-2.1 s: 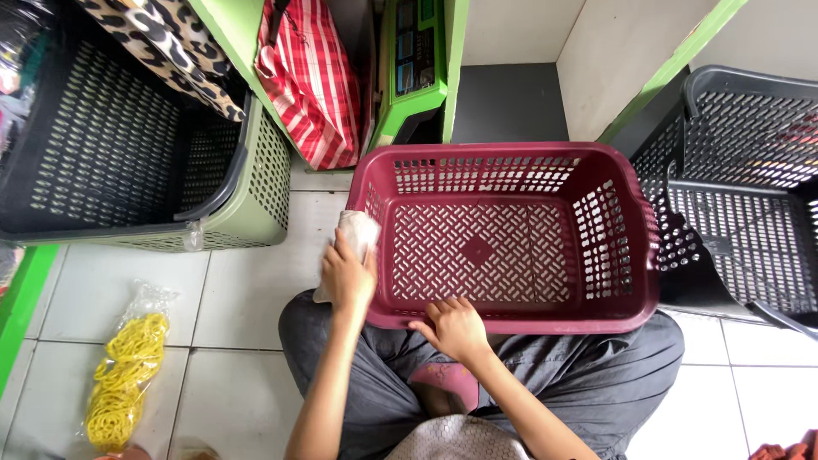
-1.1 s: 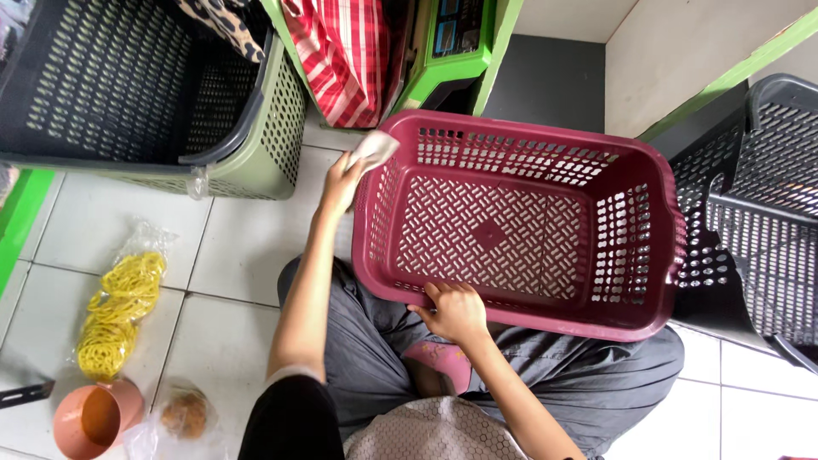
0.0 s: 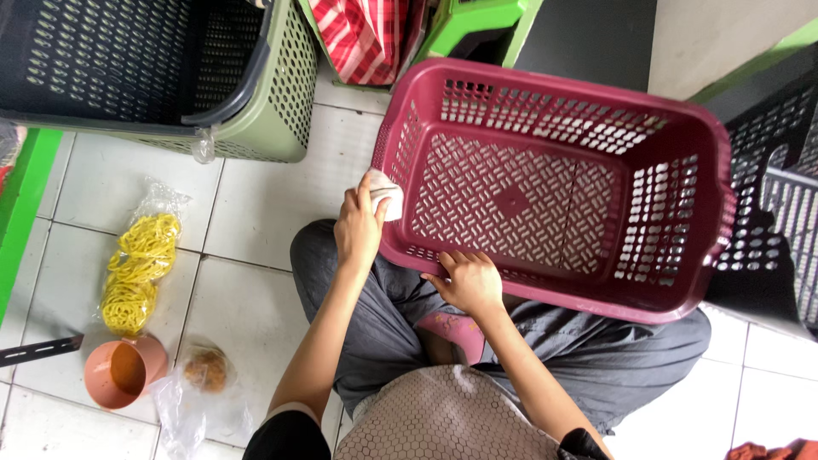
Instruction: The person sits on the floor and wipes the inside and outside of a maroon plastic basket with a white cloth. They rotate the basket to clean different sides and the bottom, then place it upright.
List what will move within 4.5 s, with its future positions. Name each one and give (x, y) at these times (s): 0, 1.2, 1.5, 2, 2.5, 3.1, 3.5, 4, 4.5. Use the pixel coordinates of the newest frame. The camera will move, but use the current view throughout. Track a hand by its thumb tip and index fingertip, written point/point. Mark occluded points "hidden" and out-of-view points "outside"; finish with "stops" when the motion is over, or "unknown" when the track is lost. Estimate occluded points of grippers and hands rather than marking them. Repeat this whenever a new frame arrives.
maroon plastic basket: (543, 192) (553, 183) (553, 174) (543, 167) (552, 163) (532, 164) (524, 165) stops
white cloth: (385, 195) (369, 247) (377, 212) (465, 256) (498, 262) (655, 276) (618, 271) (537, 262) (657, 265)
left hand: (388, 199)/(365, 174) (369, 258)/(351, 233) (386, 230)/(376, 204) (498, 277)/(497, 245) (451, 237)/(454, 228) (430, 222)/(420, 240) (426, 219)/(416, 238) stops
right hand: (423, 277)/(447, 265) (485, 282)/(501, 257) (539, 280)/(567, 276) (538, 273)/(565, 269) (528, 257)/(542, 240) (610, 293)/(621, 261) (582, 278)/(587, 267) (496, 264)/(506, 261) (625, 260)/(626, 262)

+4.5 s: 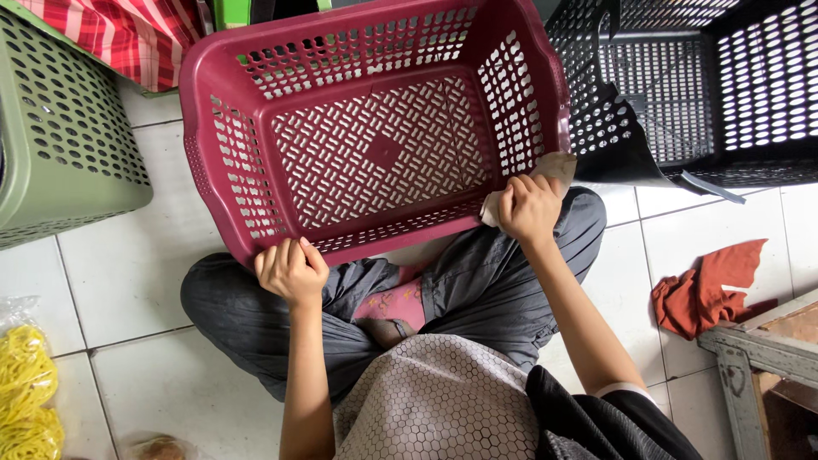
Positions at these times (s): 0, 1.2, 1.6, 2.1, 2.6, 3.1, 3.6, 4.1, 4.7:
maroon plastic basket: (377, 134) (385, 138) (395, 141) (396, 149) (412, 144) (423, 230) (401, 208) (424, 163) (426, 171)
white cloth: (534, 181) (442, 110) (436, 145) (454, 213) (441, 197) (442, 192) (465, 292) (236, 224) (263, 243)
left hand: (298, 236)/(301, 261) (306, 243)/(309, 259) (324, 255)/(317, 259) (328, 268)/(317, 269) (341, 245)/(315, 233) (274, 247)/(261, 233) (255, 240)/(250, 220) (155, 245)/(195, 232) (150, 265)/(191, 240)
right hand: (506, 188)/(509, 188) (439, 121)/(457, 100) (423, 148)/(428, 121) (440, 236)/(434, 212) (431, 215)/(418, 197) (431, 207)/(420, 190) (459, 293)/(491, 307) (170, 290)/(161, 235) (188, 314)/(215, 267)

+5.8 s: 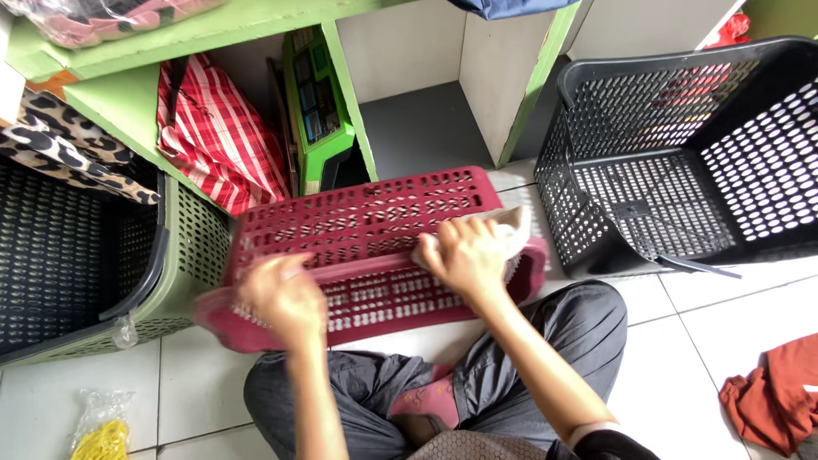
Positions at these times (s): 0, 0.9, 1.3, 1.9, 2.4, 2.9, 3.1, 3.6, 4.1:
maroon plastic basket: (371, 258) (368, 244) (372, 250) (367, 264) (373, 258) (367, 256) (368, 258) (355, 267) (353, 274)
white cloth: (498, 235) (512, 262) (511, 285) (514, 267) (480, 232) (532, 283) (531, 295) (501, 246) (420, 251)
left hand: (295, 267)/(307, 263) (361, 242)/(365, 255) (361, 242)/(363, 256) (364, 239)/(365, 259) (371, 244)/(369, 258) (371, 243)/(370, 255) (369, 243)/(370, 257) (366, 244)/(367, 255) (384, 251)/(365, 254)
right hand: (422, 236)/(445, 242) (523, 248)/(521, 245) (538, 281)/(528, 271) (549, 249)/(530, 252) (429, 244)/(445, 243) (550, 265)/(535, 262) (543, 278)/(533, 272) (528, 228)/(521, 229) (423, 252)/(419, 236)

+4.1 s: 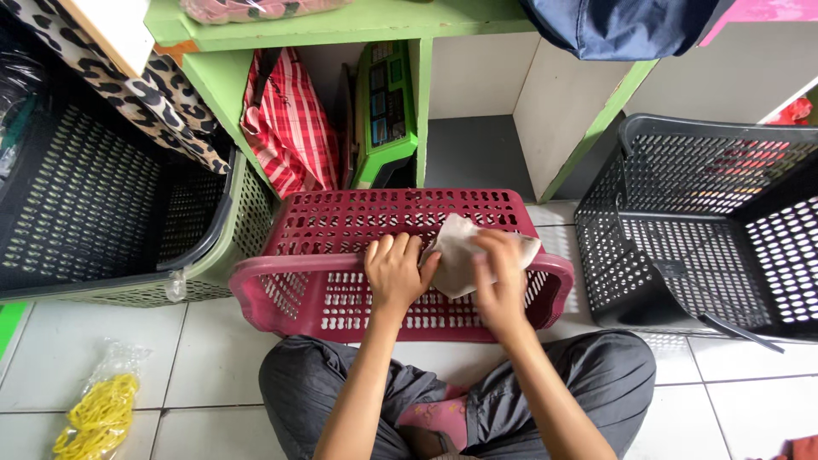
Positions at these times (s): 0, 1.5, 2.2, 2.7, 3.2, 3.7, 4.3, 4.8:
maroon plastic basket: (403, 264) (421, 264) (422, 267) (415, 262) (412, 261) (410, 265) (463, 258) (463, 258)
white cloth: (473, 253) (397, 272) (457, 323) (438, 236) (425, 252) (345, 259) (305, 302) (369, 266)
left hand: (436, 248)/(413, 249) (398, 250)/(382, 256) (434, 331)/(442, 297) (449, 231)/(442, 214) (452, 256)/(437, 254) (370, 258)/(357, 259) (270, 270)/(276, 277) (345, 224)/(346, 229)
right hand: (476, 254)/(475, 239) (535, 258)/(539, 266) (496, 328)/(491, 311) (480, 230)/(493, 215) (494, 243)/(504, 263) (494, 244)/(507, 262) (565, 236)/(569, 257) (558, 234)/(563, 260)

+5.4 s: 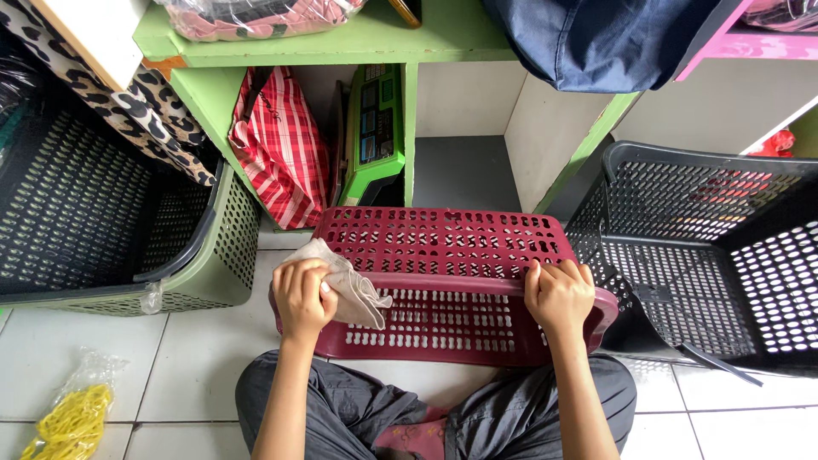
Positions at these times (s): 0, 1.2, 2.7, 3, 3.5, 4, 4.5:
white cloth: (340, 282) (369, 286) (445, 282) (342, 276) (406, 282) (484, 295) (455, 272)
left hand: (327, 278)/(323, 273) (358, 273)/(355, 266) (420, 256)/(415, 262) (298, 259)/(301, 261) (385, 257)/(381, 259) (453, 256)/(451, 250) (384, 243)/(379, 265)
right hand: (535, 262)/(540, 287) (527, 268)/(530, 286) (531, 269)/(534, 290) (530, 264)/(533, 287) (529, 263)/(533, 287) (528, 264)/(532, 283) (437, 297)/(446, 270)

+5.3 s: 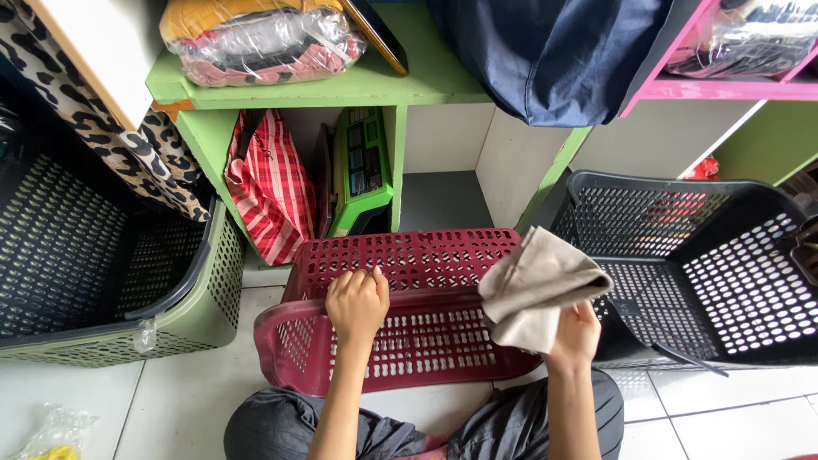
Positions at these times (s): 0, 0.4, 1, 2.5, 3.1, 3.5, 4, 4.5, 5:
white cloth: (539, 289) (563, 312) (441, 282) (548, 314) (526, 300) (447, 298) (504, 307) (536, 302) (543, 314)
left hand: (375, 268)/(370, 291) (375, 270)/(370, 294) (373, 272)/(368, 295) (382, 279)/(378, 300) (372, 278)/(370, 304) (378, 281)/(372, 300) (389, 285)/(382, 301) stops
right hand: (583, 291)/(560, 275) (596, 290)/(575, 276) (403, 310)/(419, 281) (577, 314)/(578, 296) (531, 278)/(541, 276) (393, 301)/(405, 297) (497, 294)/(505, 296) (549, 292)/(548, 292) (588, 282)/(572, 292)

